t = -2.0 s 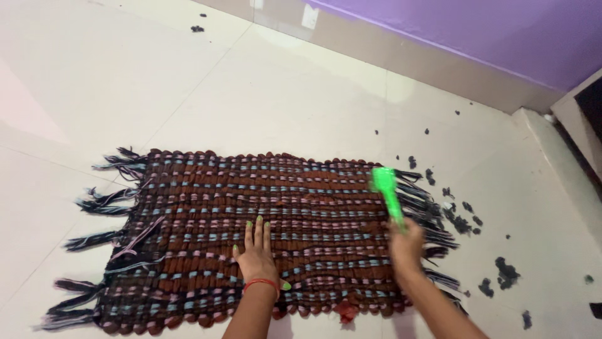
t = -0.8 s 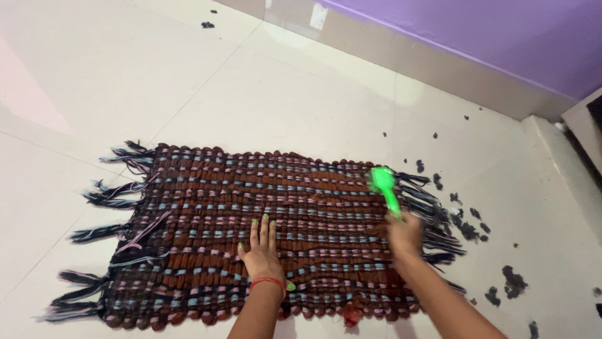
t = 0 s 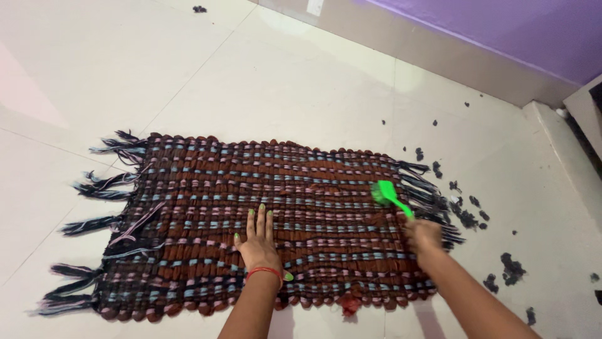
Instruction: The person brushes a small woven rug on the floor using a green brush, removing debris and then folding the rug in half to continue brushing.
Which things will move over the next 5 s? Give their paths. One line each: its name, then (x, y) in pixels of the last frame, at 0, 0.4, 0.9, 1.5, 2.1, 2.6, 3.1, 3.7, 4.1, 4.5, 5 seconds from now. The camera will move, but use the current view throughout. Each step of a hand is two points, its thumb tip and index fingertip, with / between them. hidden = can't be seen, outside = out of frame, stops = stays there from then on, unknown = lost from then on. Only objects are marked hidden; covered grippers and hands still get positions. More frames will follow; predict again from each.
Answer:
green brush: (396, 202) (383, 179) (307, 181) (410, 188) (304, 166) (406, 193) (319, 142) (357, 168) (371, 174) (301, 200) (404, 209)
left hand: (269, 267)/(269, 215) (267, 249)/(270, 207) (275, 245)/(258, 180) (278, 247)/(257, 184) (275, 246)/(257, 184) (272, 244)/(256, 184) (278, 246)/(257, 184) (279, 247)/(256, 183) (275, 245)/(255, 183) stops
right hand: (408, 222)/(404, 225) (390, 199)/(385, 205) (324, 199)/(321, 208) (402, 201)/(401, 208) (324, 186)/(319, 189) (413, 212)/(408, 214) (327, 164)/(324, 167) (372, 191)/(369, 193) (376, 197)/(373, 199) (319, 222)/(316, 229) (407, 230)/(403, 237)

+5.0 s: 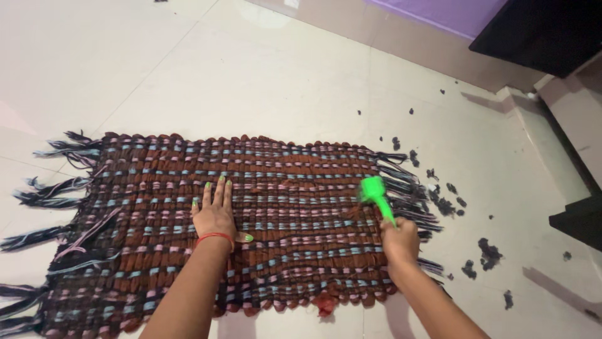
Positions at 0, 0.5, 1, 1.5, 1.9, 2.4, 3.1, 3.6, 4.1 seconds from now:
green brush: (380, 201) (284, 204) (403, 203) (261, 158) (309, 176) (369, 173) (348, 176) (309, 183) (292, 204)
left hand: (251, 243)/(228, 180) (250, 244)/(228, 180) (249, 244)/(228, 180) (248, 243)/(226, 179) (248, 245)/(224, 180) (247, 246)/(224, 180) (249, 245)/(225, 180) (235, 237)/(225, 184) (228, 267)/(216, 194)
right hand: (384, 222)/(380, 230) (308, 226)/(305, 235) (407, 229)/(402, 232) (276, 183)/(272, 186) (327, 204)/(322, 207) (366, 195)/(361, 197) (359, 202)/(356, 204) (313, 211)/(310, 211) (316, 234)/(313, 238)

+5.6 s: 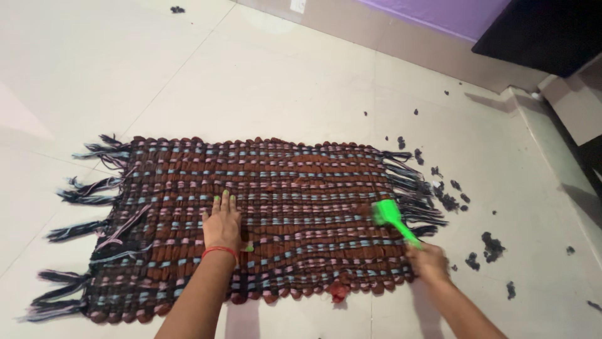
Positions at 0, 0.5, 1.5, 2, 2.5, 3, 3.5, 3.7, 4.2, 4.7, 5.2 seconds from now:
green brush: (398, 224) (308, 216) (353, 217) (319, 229) (321, 234) (297, 210) (180, 209) (184, 209) (211, 211) (307, 208) (198, 221)
left hand: (244, 242)/(232, 195) (248, 252)/(230, 197) (247, 250)/(230, 201) (247, 252)/(231, 203) (246, 258)/(233, 203) (171, 276)/(148, 206) (162, 263)/(141, 204) (165, 274)/(136, 207) stops
right hand: (408, 245)/(404, 252) (319, 248)/(315, 238) (360, 241)/(358, 239) (333, 254)/(335, 255) (337, 255)/(339, 261) (309, 236)/(307, 236) (198, 227)/(198, 237) (203, 228)/(200, 236) (230, 226)/(231, 239) (310, 228)/(304, 237) (220, 238)/(218, 240)

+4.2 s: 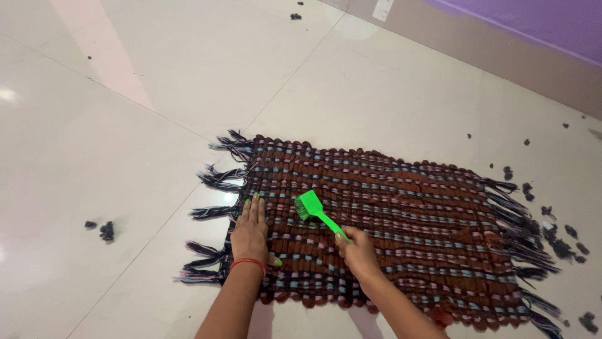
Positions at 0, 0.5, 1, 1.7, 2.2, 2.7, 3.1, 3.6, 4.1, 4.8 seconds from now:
green brush: (322, 216) (413, 231) (309, 223) (371, 225) (310, 224) (395, 237) (304, 225) (397, 246) (307, 251) (390, 230)
right hand: (338, 233)/(337, 246) (414, 252)/(406, 260) (329, 242)/(324, 244) (380, 253)/(374, 255) (325, 246)/(323, 253) (399, 261)/(393, 266) (319, 248)/(322, 249) (408, 270)/(403, 277) (321, 279)/(316, 285) (394, 272)/(387, 270)

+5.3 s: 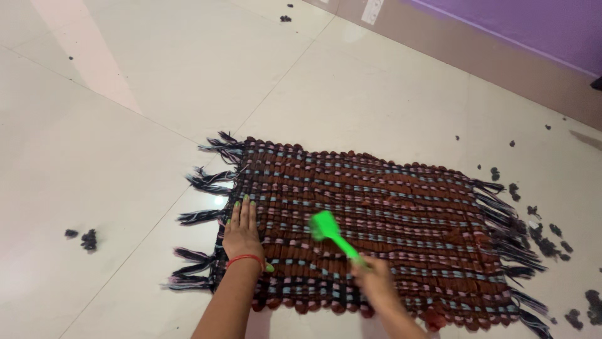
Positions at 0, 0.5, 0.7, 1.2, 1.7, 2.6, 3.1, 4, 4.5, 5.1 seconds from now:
green brush: (338, 238) (413, 242) (349, 198) (321, 195) (423, 201) (361, 174) (300, 155) (374, 155) (295, 166) (411, 183)
left hand: (264, 274)/(250, 203) (264, 273)/(249, 203) (260, 268)/(249, 200) (263, 273)/(250, 203) (267, 277)/(250, 205) (262, 271)/(248, 200) (265, 273)/(249, 202) (271, 261)/(257, 193) (265, 220)/(260, 158) (274, 224)/(261, 163)
right hand: (354, 264)/(350, 272) (410, 266)/(402, 275) (350, 228)/(344, 234) (335, 211)/(333, 224) (420, 219)/(411, 228) (364, 190)/(359, 198) (308, 178)/(303, 183) (375, 172)/(370, 183) (311, 184)/(308, 193) (410, 202)/(404, 212)

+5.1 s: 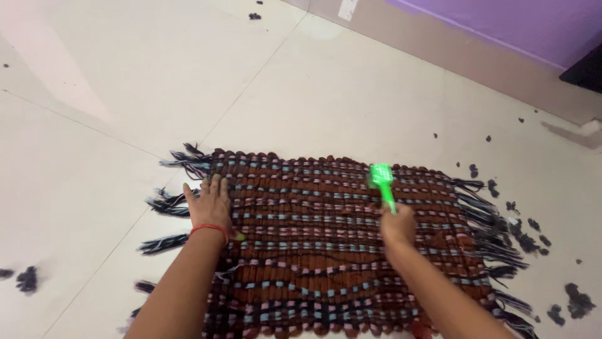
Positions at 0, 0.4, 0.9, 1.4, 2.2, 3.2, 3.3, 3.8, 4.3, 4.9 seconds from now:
green brush: (386, 189) (255, 253) (325, 263) (250, 293) (285, 284) (247, 320) (254, 325) (413, 325) (280, 304) (414, 286)
left hand: (241, 244)/(223, 178) (216, 312)/(227, 223) (212, 312)/(223, 222) (212, 313)/(224, 221) (202, 324)/(217, 224) (208, 303)/(221, 219) (209, 300)/(220, 218) (209, 319)/(222, 221) stops
right hand: (387, 209)/(380, 220) (268, 278)/(267, 285) (344, 287)/(344, 292) (269, 326)/(268, 319) (308, 326)/(301, 328) (309, 329)/outside (294, 334)/outside (409, 337)/outside (315, 337)/outside (377, 329)/(374, 335)

